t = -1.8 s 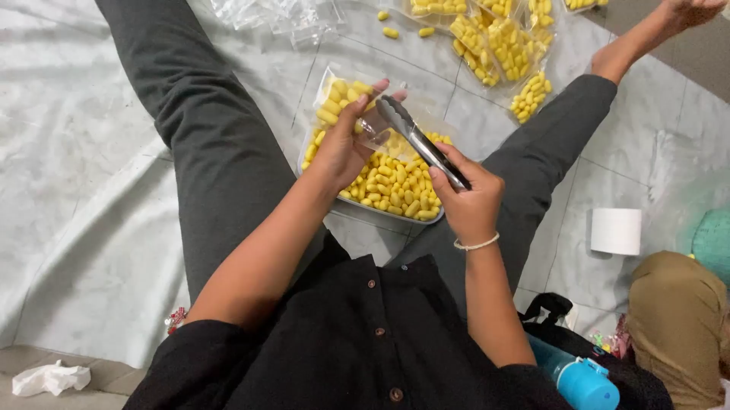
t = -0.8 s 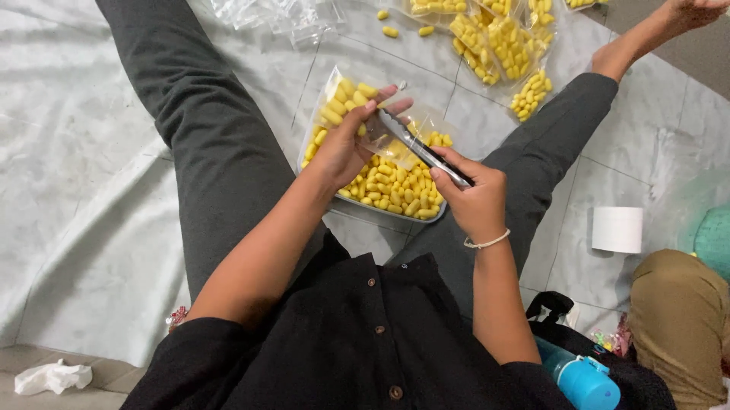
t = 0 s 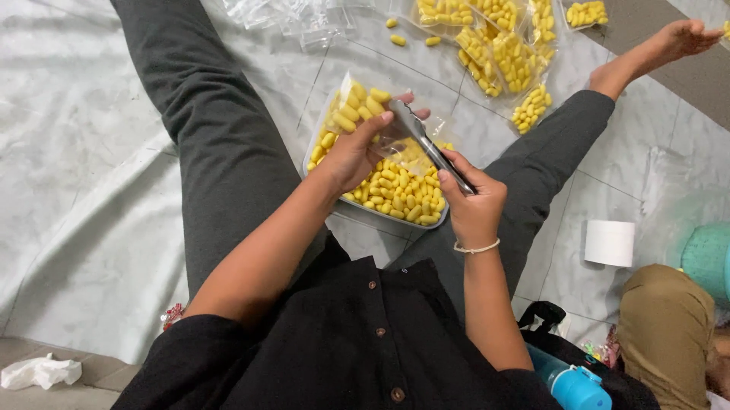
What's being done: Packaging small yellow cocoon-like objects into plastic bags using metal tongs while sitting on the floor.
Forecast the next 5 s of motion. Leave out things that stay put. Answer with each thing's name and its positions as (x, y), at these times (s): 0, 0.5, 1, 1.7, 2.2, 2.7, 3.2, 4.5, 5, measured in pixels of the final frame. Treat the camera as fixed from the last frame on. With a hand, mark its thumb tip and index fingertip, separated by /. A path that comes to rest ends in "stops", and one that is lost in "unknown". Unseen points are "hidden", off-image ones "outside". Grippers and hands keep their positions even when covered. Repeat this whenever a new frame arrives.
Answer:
metal tongs: (430, 146) (446, 159) (448, 192) (455, 186) (447, 181) (440, 167) (450, 192) (430, 164) (414, 161)
clear plastic bag of yellow cocoons: (374, 117) (367, 109) (355, 108) (354, 111) (353, 111) (364, 120) (352, 107) (370, 102) (372, 101)
left hand: (394, 116)/(409, 94) (374, 102)/(392, 83) (358, 91)/(360, 70) (334, 80)/(374, 66) (322, 73)/(370, 71) (306, 80)/(359, 91) (338, 73)/(358, 79) (366, 101)/(385, 67) (366, 101)/(394, 72)
right hand: (441, 174)/(447, 156) (454, 185)/(462, 167) (458, 205)/(459, 188) (471, 205)/(471, 185) (456, 199)/(461, 177) (448, 184)/(452, 163) (465, 212)/(467, 189) (438, 191)/(451, 168) (426, 187)/(430, 167)

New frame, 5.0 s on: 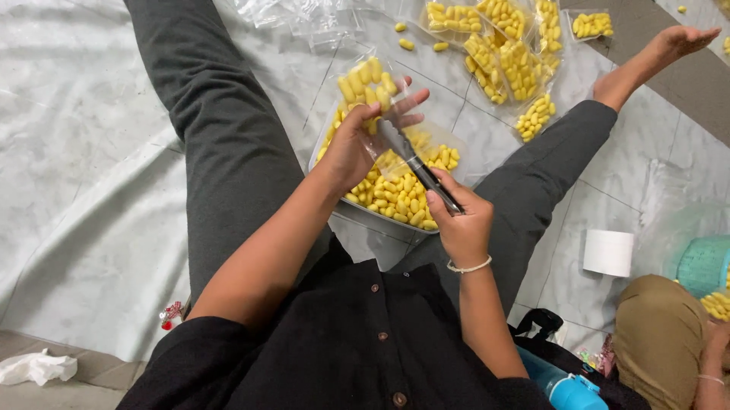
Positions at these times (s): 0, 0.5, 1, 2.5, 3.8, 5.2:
metal tongs: (419, 166) (432, 174) (417, 171) (415, 167) (441, 168) (448, 177)
left hand: (375, 106)/(403, 77) (378, 98)/(409, 82) (370, 94)/(404, 78) (364, 91)/(408, 79) (377, 113)/(384, 104) (390, 101)/(399, 74)
right hand: (430, 193)/(435, 174) (444, 201)/(450, 181) (428, 196)/(434, 176) (423, 194)/(435, 173) (444, 189)/(452, 169) (457, 202)/(462, 183)

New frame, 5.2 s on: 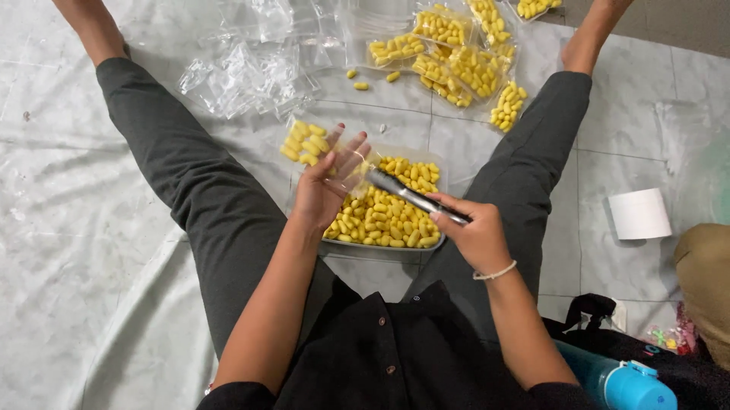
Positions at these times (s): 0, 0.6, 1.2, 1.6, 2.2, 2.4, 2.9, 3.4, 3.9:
metal tongs: (417, 198) (408, 197) (433, 191) (397, 203) (415, 187) (403, 185) (421, 197) (401, 214) (424, 200)
clear plastic bag of yellow cocoons: (326, 154) (340, 160) (306, 151) (326, 157) (321, 156) (317, 154) (324, 156) (314, 153) (318, 151)
left hand: (335, 153)/(342, 125) (351, 163)/(365, 139) (315, 145)/(328, 127) (334, 154)/(338, 154) (327, 152)/(331, 150) (323, 151)/(328, 145) (332, 148)/(342, 141) (322, 140)/(325, 139) (329, 153)/(334, 131)
right hand: (433, 219)/(434, 200) (417, 216)/(421, 195) (446, 209)/(447, 191) (409, 219)/(406, 199) (431, 212)/(433, 193) (416, 206)/(418, 188) (431, 217)/(434, 191) (411, 230)/(413, 210) (436, 215)/(435, 196)

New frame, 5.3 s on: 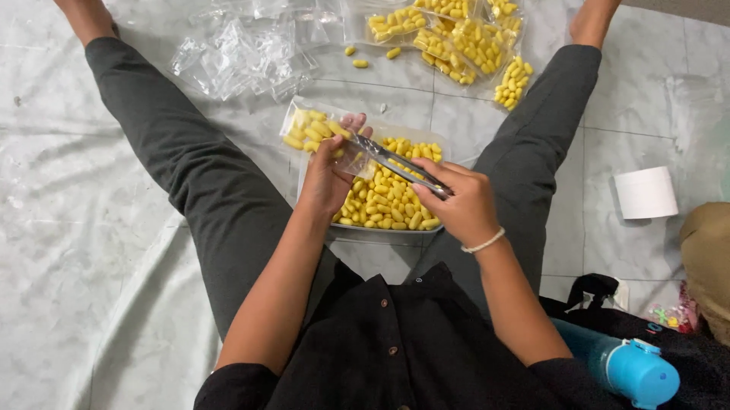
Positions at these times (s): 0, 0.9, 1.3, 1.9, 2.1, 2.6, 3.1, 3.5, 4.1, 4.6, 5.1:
metal tongs: (398, 164) (420, 179) (414, 189) (394, 197) (391, 197) (425, 166) (394, 154) (385, 149) (391, 148) (396, 145) (389, 149)
clear plastic bag of yellow cocoons: (326, 137) (313, 134) (309, 132) (293, 126) (292, 127) (297, 127) (305, 129) (321, 130) stops
yellow cocoon: hidden hidden hidden hidden hidden (368, 145) (345, 119) (339, 114) (334, 118) (335, 115) hidden
left hand: (340, 138)/(351, 118) (322, 133)/(332, 113) (318, 132)/(328, 110) (301, 126)/(311, 103) (301, 125)/(311, 103) (306, 126)/(316, 106) (318, 130)/(325, 105) (340, 133)/(346, 107) (337, 135)/(350, 112) (342, 131)/(347, 116) (342, 130)/(348, 120)
right hand: (413, 185)/(412, 161) (431, 196)/(432, 177) (424, 202)/(424, 181) (405, 211)/(400, 190) (403, 210)/(396, 187) (441, 185)/(440, 159) (410, 176)/(411, 154) (403, 172)/(406, 148) (409, 164)/(409, 141) (411, 164)/(411, 145) (407, 171)/(409, 152)

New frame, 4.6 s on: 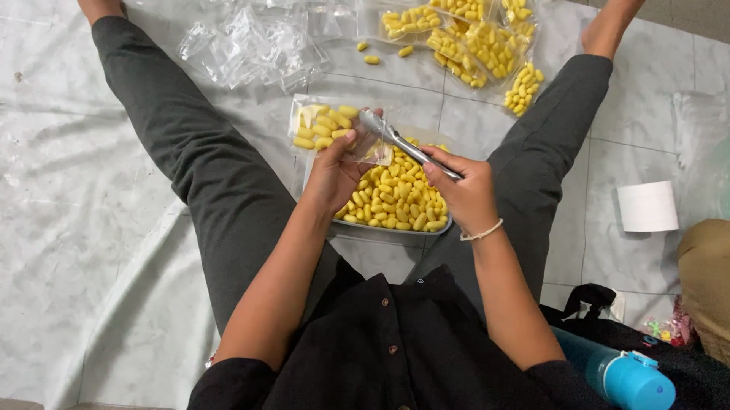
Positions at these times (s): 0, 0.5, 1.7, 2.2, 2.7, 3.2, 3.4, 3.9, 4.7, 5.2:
metal tongs: (408, 146) (400, 149) (388, 184) (404, 180) (396, 179) (412, 177) (410, 172) (430, 180) (430, 172) (404, 178)
clear plastic bag of yellow cocoons: (338, 130) (335, 129) (315, 125) (314, 129) (340, 134) (339, 136) (345, 133) (351, 137) (344, 137) (344, 138)
yellow cocoon: hidden hidden hidden hidden (355, 134) (356, 129) (363, 127) (373, 135) (362, 131) (362, 129)
left hand: (356, 127)/(361, 113) (356, 127)/(361, 117) (323, 118)/(331, 110) (315, 141)/(319, 97) (344, 148)/(356, 110) (343, 141)/(358, 109) (351, 139)/(362, 111) (367, 144)/(367, 115) (354, 131)/(373, 132) (358, 136)/(364, 117)
right hand: (422, 165)/(423, 147) (417, 172)/(420, 153) (399, 200)/(394, 182) (423, 198)/(421, 178) (408, 201)/(410, 179) (425, 197)/(427, 173) (425, 194)/(427, 175) (456, 189)/(448, 174) (440, 187)/(439, 160) (413, 194)/(412, 177)

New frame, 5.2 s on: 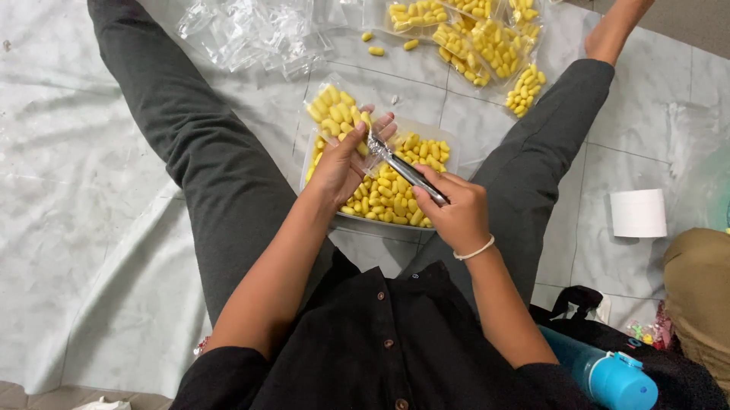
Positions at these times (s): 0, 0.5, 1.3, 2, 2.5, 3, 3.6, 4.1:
metal tongs: (407, 171) (410, 172) (412, 159) (409, 158) (427, 171) (412, 161) (425, 158) (415, 159)
clear plastic bag of yellow cocoons: (348, 126) (352, 124) (349, 117) (342, 117) (300, 104) (306, 104) (310, 106) (316, 104)
yellow cocoon: (366, 118) (370, 122) (372, 113) (373, 117) (339, 116) (345, 120) stops
yellow cocoon: hidden hidden hidden hidden hidden hidden (373, 122) (359, 119)
left hand: (363, 125)/(369, 106) (376, 135)/(374, 105) (372, 131)/(370, 96) (371, 150)/(358, 87) (333, 121)/(312, 72) (337, 124)/(320, 75) (342, 126)/(321, 71) (351, 129)/(335, 74)
right hand: (415, 187)/(415, 169) (415, 187)/(415, 168) (426, 180)/(428, 162) (424, 179)/(422, 162) (440, 187)/(438, 163) (422, 174)/(419, 152) (442, 180)/(443, 155) (433, 178)/(434, 156)

